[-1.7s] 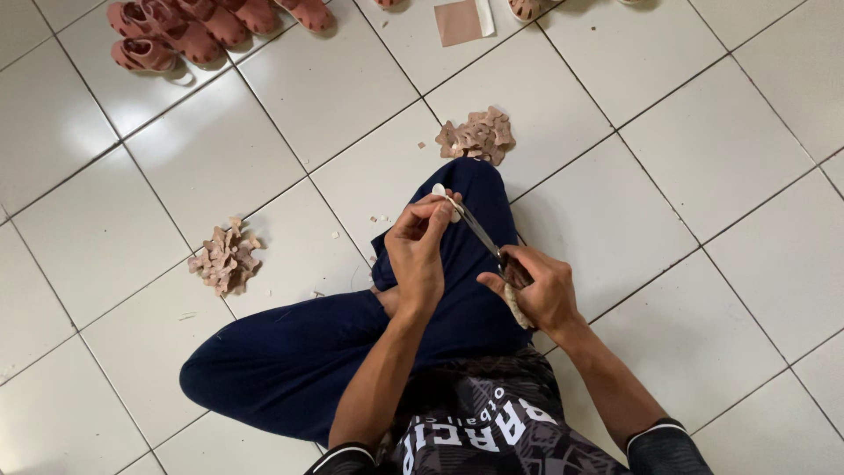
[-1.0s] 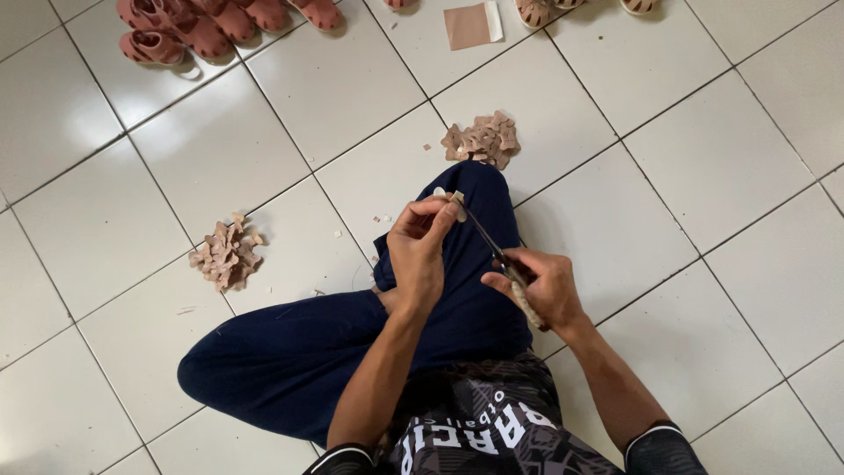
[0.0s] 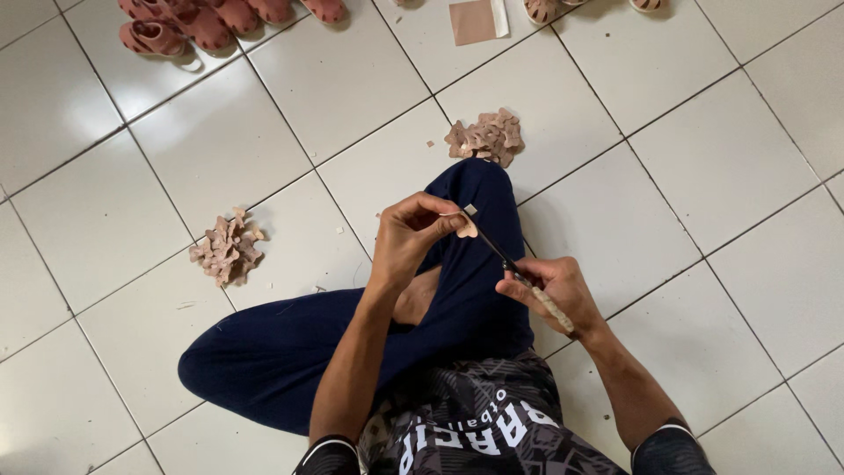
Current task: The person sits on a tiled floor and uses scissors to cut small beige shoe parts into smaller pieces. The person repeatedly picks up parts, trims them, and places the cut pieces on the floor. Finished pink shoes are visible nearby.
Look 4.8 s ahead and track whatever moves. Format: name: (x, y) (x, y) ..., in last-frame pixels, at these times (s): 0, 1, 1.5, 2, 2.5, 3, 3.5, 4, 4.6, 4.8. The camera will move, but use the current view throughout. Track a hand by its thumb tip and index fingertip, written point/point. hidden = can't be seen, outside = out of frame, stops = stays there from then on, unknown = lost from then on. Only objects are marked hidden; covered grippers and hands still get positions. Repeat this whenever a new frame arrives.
large metal scissors: (514, 269) (448, 268) (419, 292) (577, 232) (519, 144) (515, 110) (540, 157) (515, 197) (489, 268) (490, 266)
beige bow-shaped piece: (462, 223) (182, 262) hidden hidden hidden hidden hidden hidden hidden hidden
beige bow-shaped piece: hidden hidden hidden hidden hidden hidden (500, 169) (473, 224) (442, 211) (447, 212)
beige bow-shaped piece: hidden hidden hidden hidden hidden hidden (505, 166) (473, 208) (448, 195) (459, 199)
left hand: (457, 218)/(457, 211) (191, 260)/(159, 257) (345, 264)/(355, 252) (328, 235)/(323, 224) (324, 248)/(321, 243) (319, 250)/(316, 245) (469, 188)/(465, 170) (464, 213)/(471, 214) (435, 204)/(436, 200) (441, 207)/(443, 202)
right hand: (500, 288)/(509, 287) (446, 265)/(448, 288) (428, 270)/(422, 310) (565, 232)/(560, 243) (514, 141)/(524, 132) (515, 108)/(521, 94) (511, 162)/(528, 151) (484, 211)/(495, 199) (482, 286)/(481, 286) (485, 285)/(482, 288)

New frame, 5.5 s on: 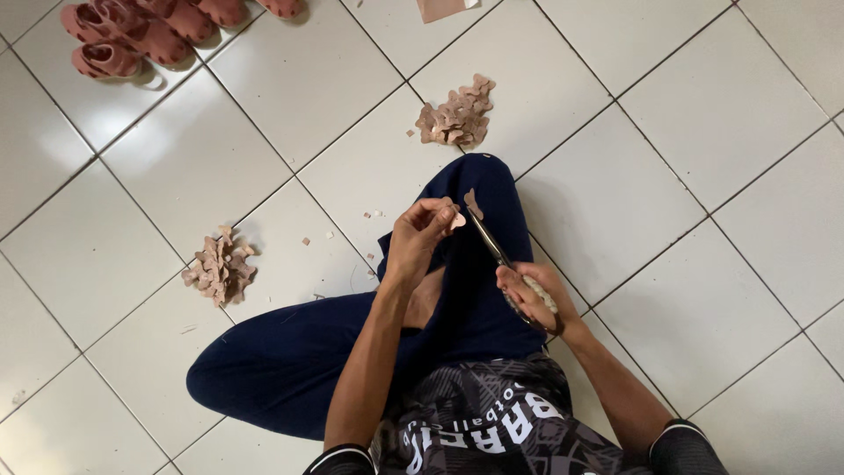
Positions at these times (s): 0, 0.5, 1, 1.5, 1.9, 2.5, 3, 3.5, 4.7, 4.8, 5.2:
large metal scissors: (508, 267) (508, 264) (504, 249) (511, 269) (523, 267) (443, 200) (448, 203) (453, 243) (462, 255) (459, 253) (438, 267)
beige bow-shaped piece: (454, 215) (314, 254) (169, 285) hidden hidden hidden hidden hidden hidden hidden hidden
beige bow-shaped piece: (473, 203) (473, 203) (473, 203) (450, 211) (428, 218) (392, 217) (400, 229) (374, 229) (370, 240) (344, 245) (166, 286)
left hand: (450, 209)/(453, 208) (311, 255)/(300, 246) (188, 282)/(152, 285) (486, 231)/(495, 216) (430, 219)/(427, 203) (396, 232)/(385, 221) (404, 243)/(405, 239) (375, 232)/(370, 218) (375, 241)/(372, 238) (350, 246)/(339, 242) (175, 284)/(159, 281)
right hand: (501, 269)/(503, 292) (508, 255)/(499, 280) (502, 239)/(500, 264) (504, 263)/(510, 288) (508, 280)/(515, 279) (411, 221)/(422, 208) (416, 232)/(427, 215) (432, 260)/(443, 239) (455, 270)/(467, 279) (451, 266)/(461, 277) (433, 271)/(441, 285)

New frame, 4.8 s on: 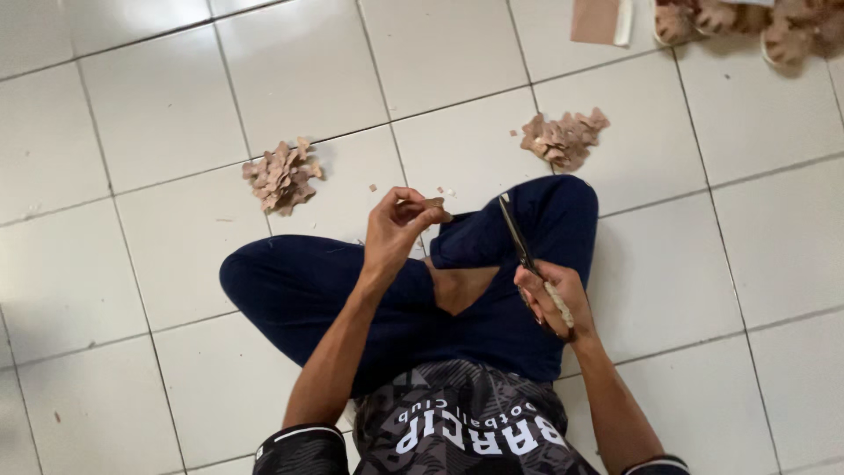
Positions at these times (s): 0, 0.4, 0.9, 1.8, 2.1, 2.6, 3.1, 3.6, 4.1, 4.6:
large metal scissors: (530, 264) (494, 269) (467, 266) (467, 267) (462, 261) (471, 280) (544, 257) (609, 116) (620, 159) (592, 248)
beige bow-shaped piece: (437, 208) (237, 172) (198, 198) (204, 190) (241, 169) (256, 171) stops
beige bow-shaped piece: hidden hidden hidden hidden hidden hidden hidden hidden (598, 163) (543, 205)
beige bow-shaped piece: hidden hidden hidden hidden hidden hidden hidden hidden (591, 165) (545, 207)
left hand: (436, 211)/(427, 204) (244, 173)/(229, 164) (390, 212)/(389, 194) (207, 186)/(198, 188) (261, 173)/(224, 157) (429, 223)/(435, 229) (425, 197)/(420, 199) (409, 206)/(398, 211) (540, 166)/(540, 149) (540, 203)/(544, 198)
right hand: (520, 272)/(519, 287) (489, 270)/(487, 286) (469, 258)/(458, 280) (469, 257)/(457, 280) (469, 248)/(452, 275) (491, 263)/(462, 301) (554, 258)/(520, 266) (607, 113)/(621, 103) (592, 165)/(614, 145) (567, 255)/(571, 240)

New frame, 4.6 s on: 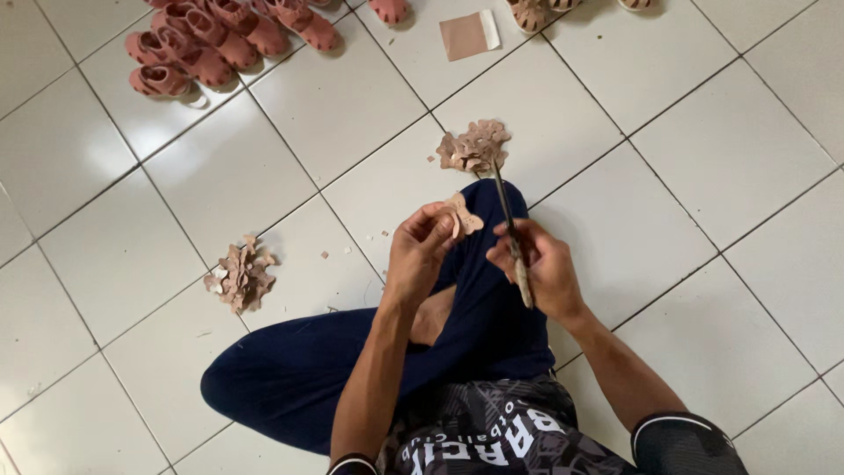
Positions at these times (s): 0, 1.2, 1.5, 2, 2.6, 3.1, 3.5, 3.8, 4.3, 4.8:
large metal scissors: (513, 240) (502, 283) (516, 290) (526, 289) (507, 298) (511, 278) (515, 264) (514, 267) (495, 315) (516, 234)
beige bow-shaped piece: (455, 219) (454, 233) (479, 234) (477, 233) (431, 245) (272, 278) (199, 283) hidden hidden hidden
beige bow-shaped piece: (468, 216) (471, 220) (492, 221) (489, 226) (489, 226) (489, 226) (489, 226) (489, 226) (455, 264) (479, 231)
left hand: (450, 219)/(454, 212) (451, 231)/(451, 223) (474, 230)/(475, 226) (472, 233)/(476, 226) (432, 247)/(417, 239) (274, 274)/(262, 266) (195, 278)/(184, 278) (204, 266)/(199, 256) (455, 269)/(463, 268) (467, 238)/(475, 233)
right hand: (492, 256)/(495, 239) (495, 297)/(492, 304) (505, 301)/(504, 306) (521, 292)/(518, 315) (529, 285)/(494, 315) (522, 264)/(497, 288) (524, 249)/(502, 276) (522, 252)/(503, 280) (499, 316)/(495, 334) (481, 252)/(494, 239)

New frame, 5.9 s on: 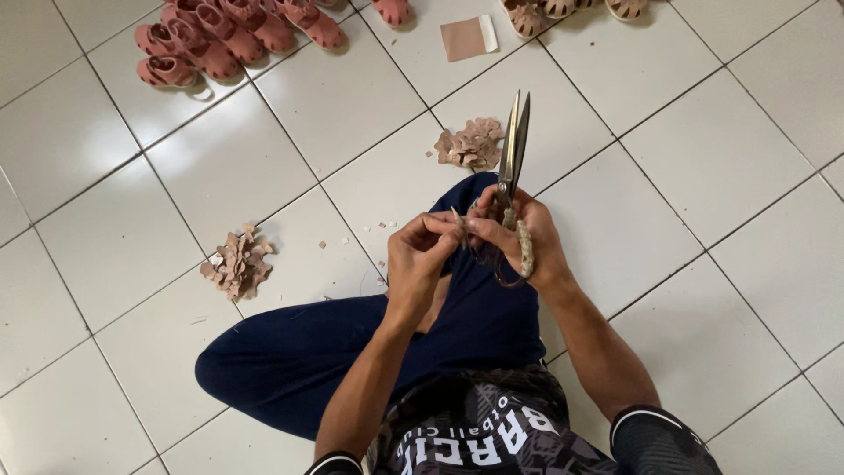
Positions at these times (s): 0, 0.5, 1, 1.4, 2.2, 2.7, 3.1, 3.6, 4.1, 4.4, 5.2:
large metal scissors: (508, 197) (480, 246) (483, 254) (502, 238) (445, 241) (388, 279) (411, 263) (540, 164) (501, 132) (515, 129) (499, 192)
beige bow-shaped piece: (460, 223) (425, 197) (427, 202) (430, 204) (197, 277) hidden hidden hidden hidden hidden hidden
beige bow-shaped piece: hidden hidden hidden hidden hidden hidden hidden hidden hidden (502, 145) (455, 227)
beige bow-shaped piece: hidden hidden hidden hidden hidden hidden hidden hidden hidden (505, 144) (458, 211)
left hand: (459, 230)/(460, 235) (422, 206)/(428, 208) (427, 213)/(431, 213) (429, 209)/(430, 199) (194, 263)/(165, 265) (341, 249)/(350, 243) (329, 241)/(337, 240) (330, 245)/(317, 236) (344, 256)/(341, 246) (342, 251)/(340, 243) (445, 224)/(452, 220)
right hand: (474, 221)/(479, 205) (463, 269)/(485, 239) (462, 273)/(483, 249) (491, 249)/(490, 261) (436, 239)/(442, 256) (390, 250)/(385, 294) (417, 235)/(404, 276) (544, 150)/(526, 164) (495, 137)/(504, 124) (499, 132)/(513, 121) (466, 212)/(478, 199)

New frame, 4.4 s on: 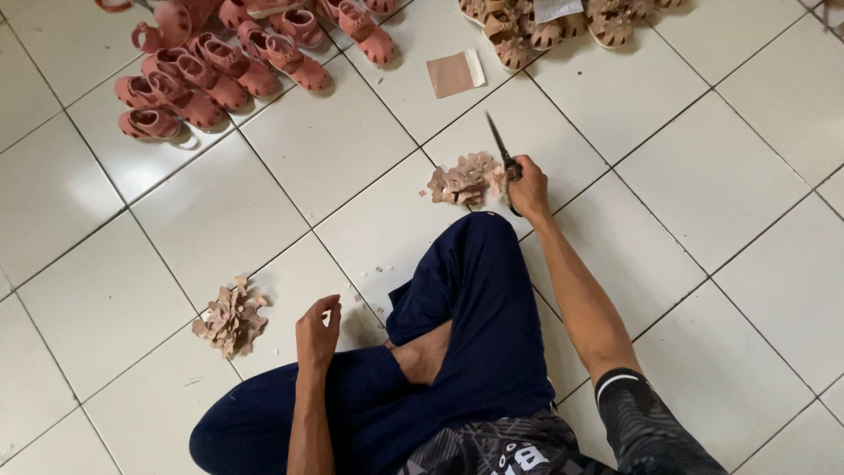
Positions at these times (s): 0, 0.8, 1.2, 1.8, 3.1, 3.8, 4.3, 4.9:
large metal scissors: (509, 165) (501, 248) (481, 323) (505, 329) (508, 326) (563, 333) (517, 273) (510, 292)
beige bow-shaped piece: (496, 181) (457, 285) (412, 274) (448, 285) (205, 326) hidden hidden hidden
beige bow-shaped piece: (498, 175) (457, 258) (427, 245) (463, 256) (493, 270) (478, 274) (465, 278) (455, 278)
left hand: (338, 300)/(336, 292) (447, 283)/(454, 277) (407, 278)/(410, 269) (446, 287)/(445, 279) (222, 322)/(205, 321) (498, 290)/(507, 270) (463, 299)/(462, 284) (454, 302)/(452, 294)
right hand: (492, 169)/(506, 156) (468, 270)/(479, 255) (480, 345)/(478, 340) (497, 350)/(505, 358) (510, 313)/(502, 340) (545, 334)/(545, 339) (485, 287)/(496, 273) (471, 296)/(487, 288)

